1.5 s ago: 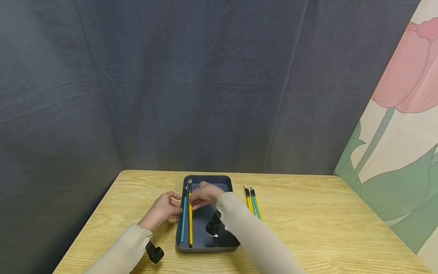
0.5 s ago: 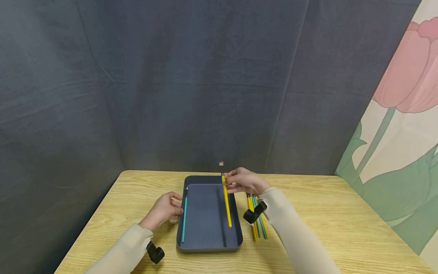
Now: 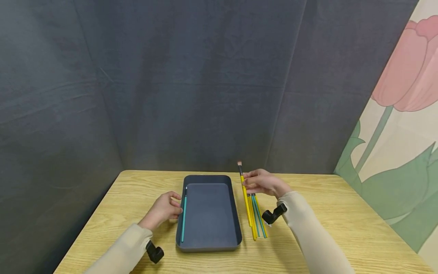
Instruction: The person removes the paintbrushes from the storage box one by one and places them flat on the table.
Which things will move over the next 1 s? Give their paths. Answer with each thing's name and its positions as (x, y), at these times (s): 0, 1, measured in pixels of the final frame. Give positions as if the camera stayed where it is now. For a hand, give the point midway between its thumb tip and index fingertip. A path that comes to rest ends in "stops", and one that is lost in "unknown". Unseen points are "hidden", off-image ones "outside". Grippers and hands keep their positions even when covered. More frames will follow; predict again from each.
yellow paintbrush: (245, 194) (264, 204)
right hand: (248, 181) (266, 193)

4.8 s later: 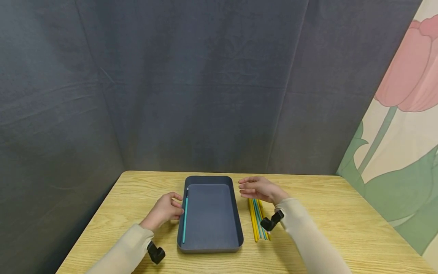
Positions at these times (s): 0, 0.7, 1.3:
right hand: (246, 185) (221, 183) (207, 185)

